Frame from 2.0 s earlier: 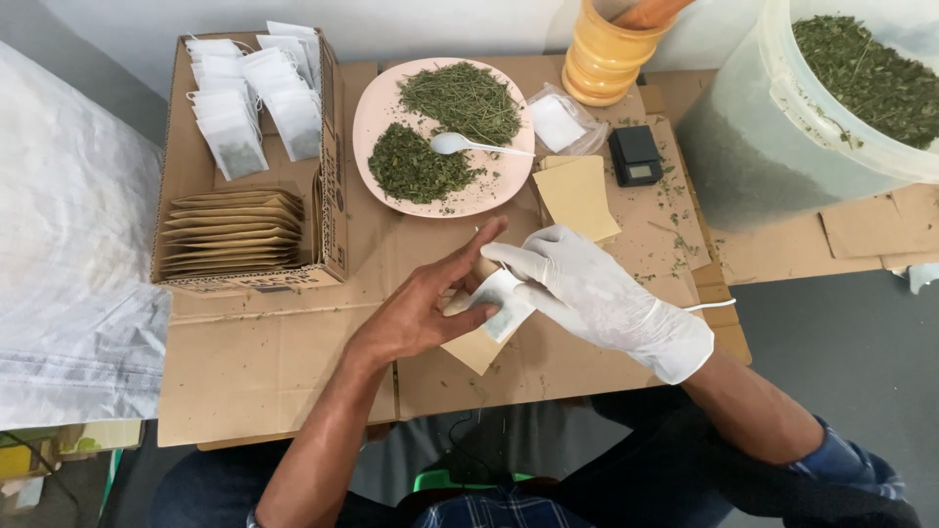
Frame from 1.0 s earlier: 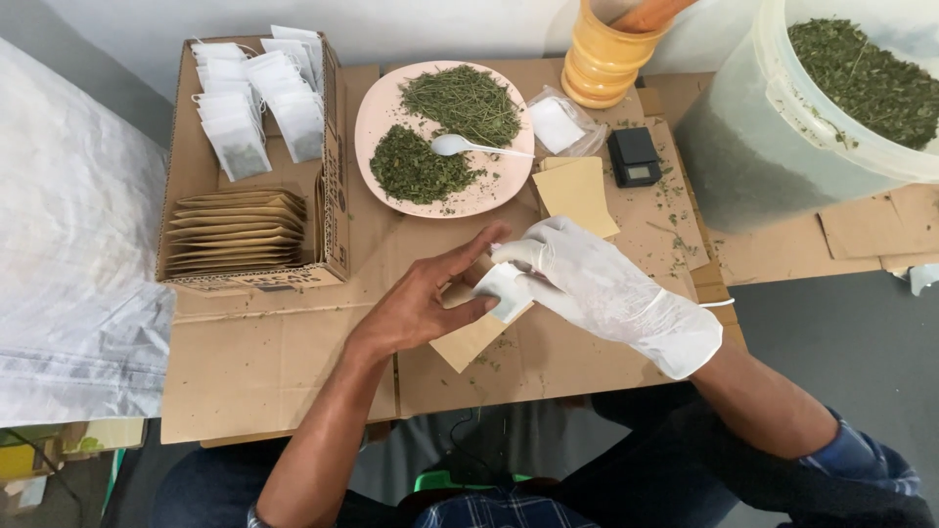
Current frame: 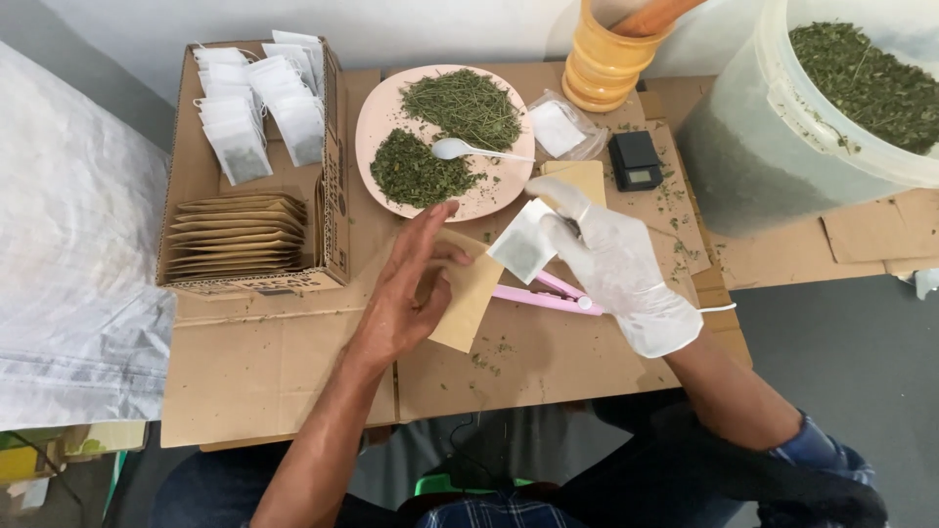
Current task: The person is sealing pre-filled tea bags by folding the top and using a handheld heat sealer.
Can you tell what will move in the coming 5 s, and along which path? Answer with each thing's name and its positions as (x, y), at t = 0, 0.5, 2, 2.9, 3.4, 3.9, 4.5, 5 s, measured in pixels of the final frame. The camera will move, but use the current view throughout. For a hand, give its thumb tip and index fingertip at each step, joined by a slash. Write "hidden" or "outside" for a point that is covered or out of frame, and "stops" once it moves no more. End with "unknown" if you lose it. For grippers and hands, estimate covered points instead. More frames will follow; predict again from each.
kraft paper pouch: (465, 295) (457, 268) (493, 253) (488, 273) (471, 248) (480, 258) (469, 260) (474, 277)
white filled tea bag: (525, 242) (560, 196) (521, 277) hidden hidden (529, 293) (518, 292) (507, 309)
left hand: (439, 278)/(441, 208) (425, 262)/(408, 171) (496, 264)/(513, 219) (492, 292)/(516, 246) (408, 216)/(391, 161) (448, 230)/(452, 275) (437, 226)/(439, 267) (464, 262)/(452, 285)
right hand: (553, 224)/(537, 189) (559, 196)/(550, 180) (504, 238)/(506, 246) (506, 259)/(505, 238) (518, 254)/(516, 249) (525, 271)/(502, 243) (494, 272)/(480, 253) (507, 285)/(483, 267)

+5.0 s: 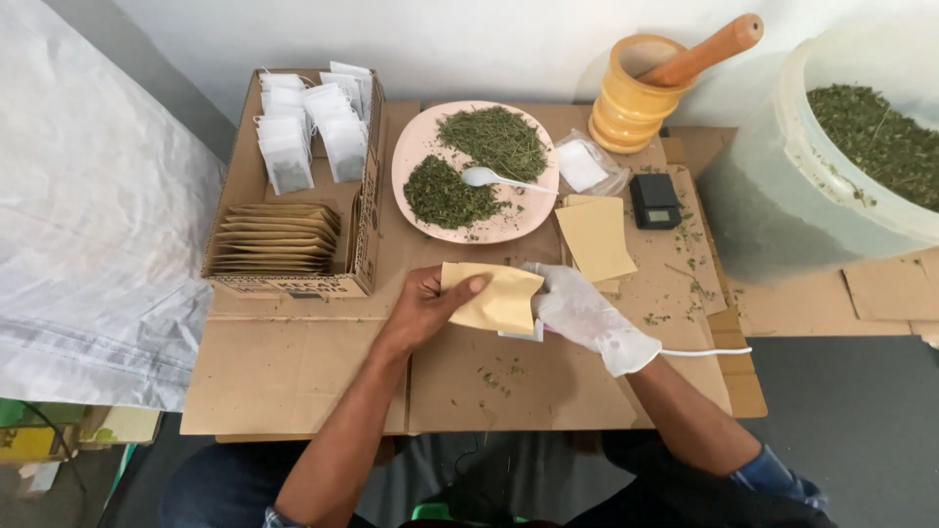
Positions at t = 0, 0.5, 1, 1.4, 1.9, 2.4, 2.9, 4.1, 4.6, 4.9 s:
kraft paper pouch: (493, 296) (493, 308) (491, 304) (490, 304) (503, 309) (508, 297) (515, 304) (495, 281) stops
white filled tea bag: (522, 330) hidden hidden hidden hidden hidden hidden (552, 268) (538, 262) (537, 260)
left hand: (484, 281)/(471, 302) (496, 331)/(499, 298) (477, 283)/(495, 284) (470, 249)/(504, 280) (462, 252)/(462, 283) (463, 260)/(469, 302) (530, 328)/(541, 267) (517, 318)/(492, 246) (525, 321)/(493, 246) (524, 317)/(492, 245)
right hand: (523, 307)/(502, 289) (530, 306)/(515, 296) (513, 306)/(495, 291) (526, 308)/(491, 282) (523, 313)/(497, 276) (548, 287)/(524, 253) (536, 289)/(522, 264) (572, 255)/(565, 233) (562, 249)/(549, 235) (548, 252)/(535, 240)

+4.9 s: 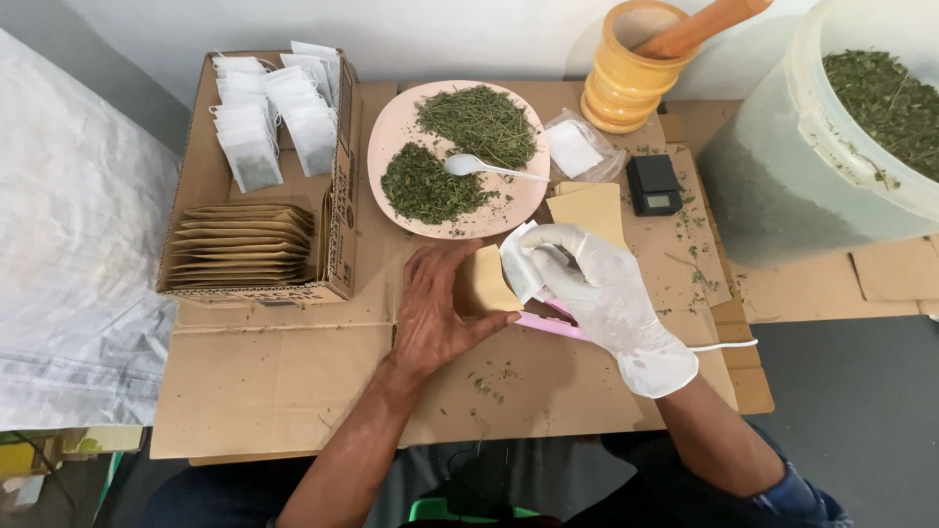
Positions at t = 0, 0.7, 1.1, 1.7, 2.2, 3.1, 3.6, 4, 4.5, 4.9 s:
kraft paper pouch: (484, 283) (480, 275) (475, 272) (475, 273) (474, 274) (483, 286) (490, 265) (480, 271) (474, 275) (474, 282)
white filled tea bag: (522, 264) (514, 257) (506, 257) (502, 263) (499, 265) hidden hidden hidden hidden hidden
left hand: (512, 323)/(474, 247) (510, 310)/(464, 237) (504, 301)/(460, 235) (500, 293)/(466, 239) (499, 296)/(466, 239) (505, 306)/(480, 253) (419, 258)/(459, 263) (402, 266)/(452, 287) (408, 244)/(429, 274) (407, 249)/(432, 275)
right hand: (535, 255)/(520, 242) (511, 264)/(513, 226) (500, 271)/(502, 237) (504, 273)/(512, 260) (498, 276)/(486, 270) (481, 303)/(468, 283) (507, 277)/(498, 255) (486, 291)/(468, 273) (489, 307)/(464, 284) (497, 308)/(469, 287)

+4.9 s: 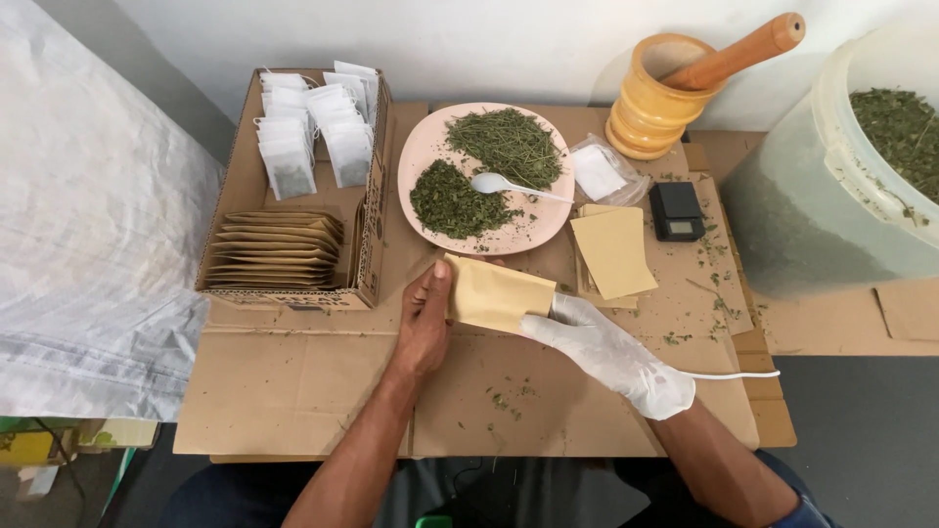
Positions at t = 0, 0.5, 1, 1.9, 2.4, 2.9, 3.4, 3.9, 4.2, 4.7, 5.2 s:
kraft paper pouch: (499, 295) (498, 299) (503, 296) (501, 293) (510, 293) (523, 293) (517, 279) (523, 283) (522, 276) (521, 339) (509, 339)
left hand: (435, 259)/(457, 286) (438, 259)/(483, 252) (442, 263)/(489, 249) (490, 290)/(512, 267) (488, 293)/(486, 317) (508, 306)/(521, 297) (501, 297)/(510, 305) (503, 303)/(512, 308) (507, 302)/(515, 289) (492, 313)/(502, 282) (488, 295)/(493, 292)
right hand: (523, 320)/(495, 299) (512, 326)/(486, 307) (509, 329)/(487, 304) (507, 323)/(481, 300) (508, 304)/(486, 289) (535, 313)/(535, 285) (546, 301)/(564, 266) (561, 289)/(571, 273) (565, 278)/(586, 232) (538, 310)/(544, 311) (517, 310)/(524, 316)

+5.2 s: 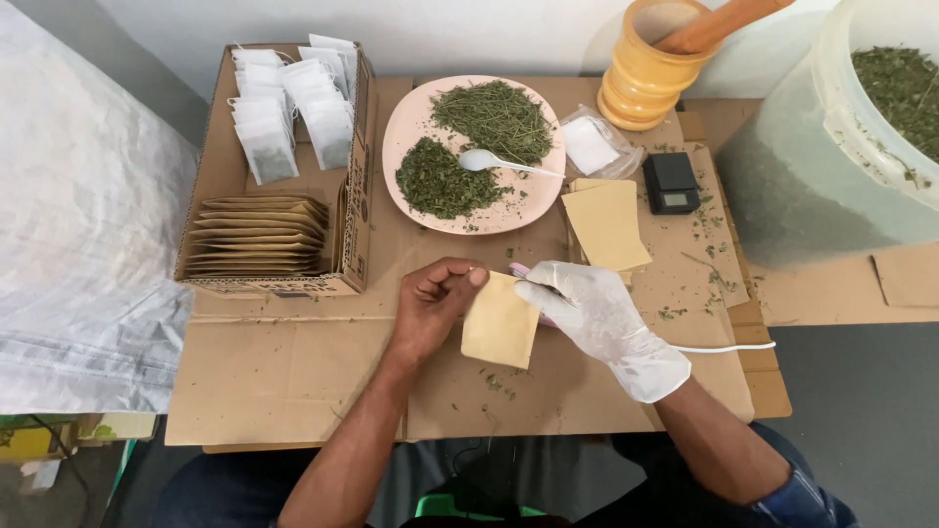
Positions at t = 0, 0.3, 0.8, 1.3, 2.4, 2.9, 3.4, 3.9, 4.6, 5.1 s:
kraft paper pouch: (502, 320) (502, 315) (498, 327) (499, 325) (487, 266) (469, 255) (496, 280) (507, 294) stops
pink handheld heat sealer: (533, 296) (533, 296) (533, 296) (533, 296) (533, 296) (544, 318) (571, 300) (588, 277) (584, 272) (578, 271)
left hand: (479, 275)/(484, 272) (479, 272)/(484, 266) (495, 294)/(494, 279) (482, 282)/(481, 273) (483, 281)/(478, 277) (467, 267)/(465, 262) (491, 297)/(490, 286) (493, 308)/(492, 304) (491, 306)/(492, 301) (491, 290)/(503, 284)
right hand: (508, 289)/(516, 296) (511, 283)/(513, 282) (510, 290)/(505, 275) (518, 283)/(517, 287) (559, 310)/(582, 275) (552, 342)/(567, 303) (558, 317)/(572, 248) (545, 309)/(553, 263) (547, 295)/(553, 261) (546, 293)/(557, 260)

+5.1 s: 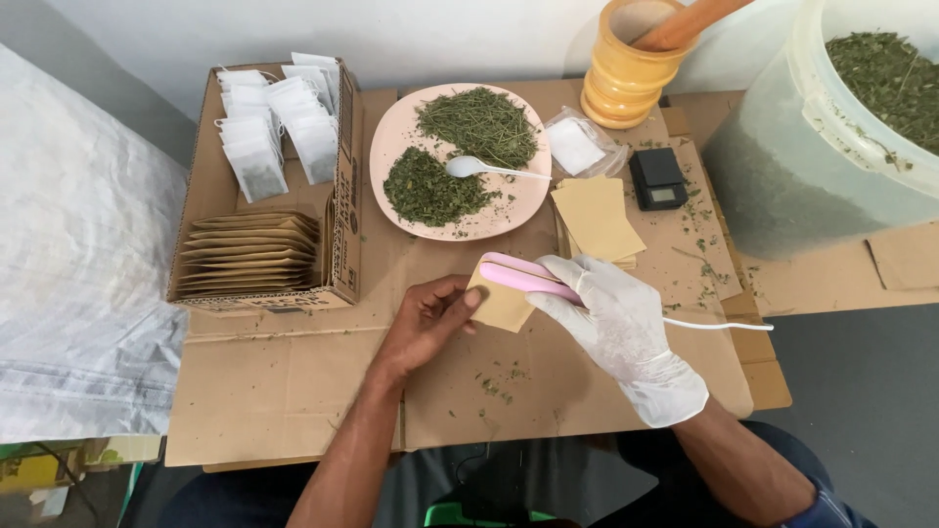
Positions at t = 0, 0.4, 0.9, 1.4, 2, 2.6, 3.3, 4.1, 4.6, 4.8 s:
kraft paper pouch: (502, 298) (501, 307) (491, 325) (478, 340) (475, 338) (477, 330) (475, 333) (474, 335) (477, 320) (482, 314)
pink handheld heat sealer: (531, 279) (527, 281) (512, 291) (501, 298) (501, 296) (505, 291) (502, 292) (501, 291) (507, 284) (512, 278)
left hand: (479, 297)/(492, 290) (480, 299)/(484, 252) (478, 307)/(477, 268) (483, 308)/(482, 271) (481, 309)/(484, 275) (480, 309)/(479, 267) (479, 303)/(483, 266) (479, 304)/(480, 269) (481, 306)/(484, 268) (481, 310)/(486, 306)
right hand: (534, 297)/(544, 263) (531, 303)/(539, 270) (524, 310)/(528, 285) (515, 319)/(519, 286) (512, 315)/(517, 285) (517, 312)/(522, 282) (512, 310)/(517, 283) (513, 310)/(517, 280) (518, 304)/(523, 274) (524, 302)/(531, 272)

